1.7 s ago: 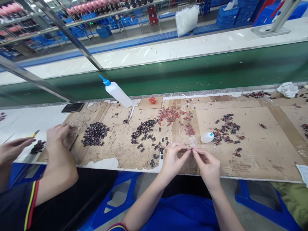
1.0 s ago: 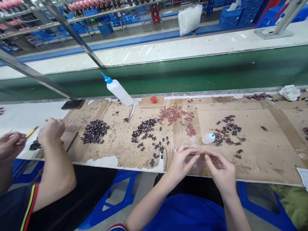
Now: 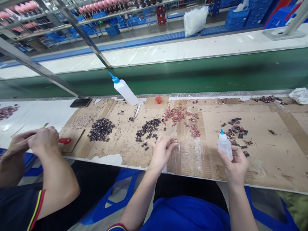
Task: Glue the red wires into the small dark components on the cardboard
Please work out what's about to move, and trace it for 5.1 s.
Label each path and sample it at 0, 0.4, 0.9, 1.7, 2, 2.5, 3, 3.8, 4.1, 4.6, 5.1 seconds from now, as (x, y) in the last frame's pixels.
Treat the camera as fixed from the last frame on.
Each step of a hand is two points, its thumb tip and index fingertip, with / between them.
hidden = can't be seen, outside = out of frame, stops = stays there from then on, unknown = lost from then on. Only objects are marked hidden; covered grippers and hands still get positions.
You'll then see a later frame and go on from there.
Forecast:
small glue bottle with blue tip: (224, 145) (222, 151) (208, 152) (207, 151) (214, 151) (212, 142) stops
small dark component: (175, 142) (191, 151) (191, 151) (191, 151) (191, 151) (190, 152) (190, 152) (191, 152) (192, 152) (193, 153) (204, 159)
short red wire: hidden hidden hidden hidden hidden hidden (198, 146) (195, 151) (194, 151) (195, 153) (205, 159)
left hand: (175, 144)/(178, 144) (190, 153)/(192, 151) (187, 153)/(191, 151) (187, 153)/(190, 151) (187, 153)/(191, 152) (187, 132)/(191, 133) (191, 142)/(195, 145) (187, 151)/(191, 152) (189, 152)/(192, 153) (191, 154)/(193, 153) (200, 160)/(203, 158)
right hand: (217, 149)/(224, 149) (219, 148)/(219, 150) (204, 149)/(207, 155) (204, 148)/(206, 153) (211, 147)/(212, 150) (205, 144)/(216, 136) (201, 152)/(200, 148) (196, 153)/(194, 151) (194, 153)/(192, 153) (195, 155)/(194, 152) (207, 160)/(205, 160)

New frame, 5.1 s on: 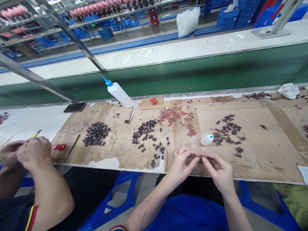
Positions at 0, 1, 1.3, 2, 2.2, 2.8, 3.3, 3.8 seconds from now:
small glue bottle with blue tip: (207, 139) (213, 146) (210, 149) (202, 149) (203, 149) (203, 149) (207, 138) (207, 141)
left hand: (197, 158)/(200, 156) (178, 149)/(181, 147) (182, 154)/(185, 149) (182, 153)/(184, 150) (182, 153)/(184, 150) (182, 153)/(185, 150) (184, 139)/(185, 139) (183, 136)/(186, 137)
right hand: (203, 158)/(201, 157) (208, 147)/(212, 144) (208, 145)/(208, 148) (199, 145)/(201, 149) (201, 145)/(201, 149) (201, 145)/(202, 149) (201, 143)/(215, 141) (202, 152)/(215, 151)

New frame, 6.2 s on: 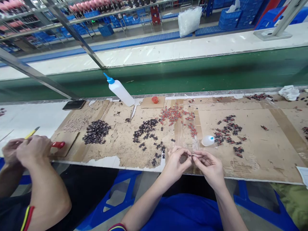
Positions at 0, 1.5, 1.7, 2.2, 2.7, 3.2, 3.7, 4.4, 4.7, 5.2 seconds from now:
small glue bottle with blue tip: (208, 141) (213, 147) (208, 148) (202, 148) (204, 147) (211, 146) (209, 139) stops
left hand: (190, 158)/(191, 157) (183, 151)/(186, 150) (183, 150)/(186, 150) (183, 151)/(185, 150) (183, 151)/(185, 150) (183, 151)/(185, 150) (183, 124)/(185, 126) (190, 152)/(190, 154) (183, 149)/(185, 148) (187, 151)/(190, 150)
right hand: (193, 158)/(193, 154) (209, 146)/(211, 145) (206, 144)/(206, 148) (200, 144)/(201, 149) (202, 143)/(202, 147) (209, 142)/(209, 144) (203, 142)/(216, 137) (192, 153)/(189, 154) stops

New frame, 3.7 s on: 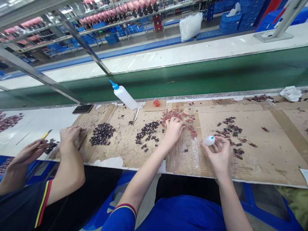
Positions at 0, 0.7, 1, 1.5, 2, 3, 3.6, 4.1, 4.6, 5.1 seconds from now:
small dark component: (186, 151) (186, 151) (186, 151) (189, 151) (191, 154) (191, 155) (200, 158) hidden hidden hidden
short red wire: hidden (190, 155) (191, 151) (191, 151) (192, 154) (192, 155) (201, 158) hidden hidden hidden
left hand: (184, 126)/(185, 128) (190, 153)/(189, 156) (183, 151)/(186, 150) (188, 153)/(190, 152) (189, 155)/(191, 156) (188, 157)/(192, 157) (197, 160)/(201, 159) (159, 132)/(158, 127) (166, 135)/(164, 127) (174, 146)/(177, 138)
right hand: (203, 144)/(215, 139) (191, 155)/(189, 155) (192, 152)/(191, 153) (191, 153)/(191, 154) (191, 155)/(191, 157) (194, 158)/(190, 159) (202, 161)/(200, 162) (220, 150)/(225, 141) (203, 142)/(208, 135) (204, 144)/(209, 139)

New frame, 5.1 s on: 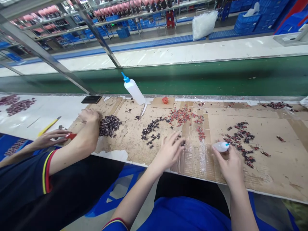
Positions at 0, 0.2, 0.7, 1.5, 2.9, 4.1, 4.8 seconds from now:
small glue bottle with blue tip: (221, 147) (222, 147) (237, 156) (215, 157) (220, 145) (219, 140) (219, 140)
left hand: (180, 146)/(184, 139) (170, 131)/(178, 130) (193, 150)/(195, 152) (192, 156)/(196, 153) (191, 138)/(194, 139) (197, 155)/(198, 152) (196, 157)/(199, 158)
right hand: (213, 147)/(217, 143) (214, 149)/(218, 145) (231, 152)/(234, 152) (212, 152)/(212, 156) (213, 149)/(226, 147) (204, 155)/(202, 155) (202, 157)/(200, 158)

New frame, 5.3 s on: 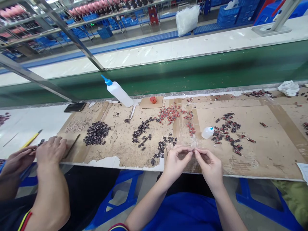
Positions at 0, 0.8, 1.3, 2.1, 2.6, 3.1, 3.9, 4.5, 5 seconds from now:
small glue bottle with blue tip: (208, 133) (208, 133) (208, 132) (221, 145) (209, 150) (206, 149) (213, 149) (212, 137) (212, 138)
small dark component: (193, 150) (200, 154) hidden hidden hidden hidden hidden hidden hidden
short red wire: (194, 150) (201, 154) hidden hidden hidden hidden hidden hidden hidden
left hand: (192, 152)/(194, 152) (198, 157)/(200, 153) (173, 141)/(177, 144) (191, 152)/(191, 151) (185, 153)/(188, 149) (185, 153)/(188, 150) (186, 153)/(189, 150) (192, 136)/(192, 136) (193, 132)/(194, 133)
right hand: (195, 152)/(193, 152) (204, 156)/(204, 154) (206, 138)/(213, 131) (222, 142)/(220, 145) (206, 147)/(209, 153) (203, 145)/(206, 153) (211, 144)/(212, 147) (204, 137)/(218, 133) (213, 148)/(226, 145)

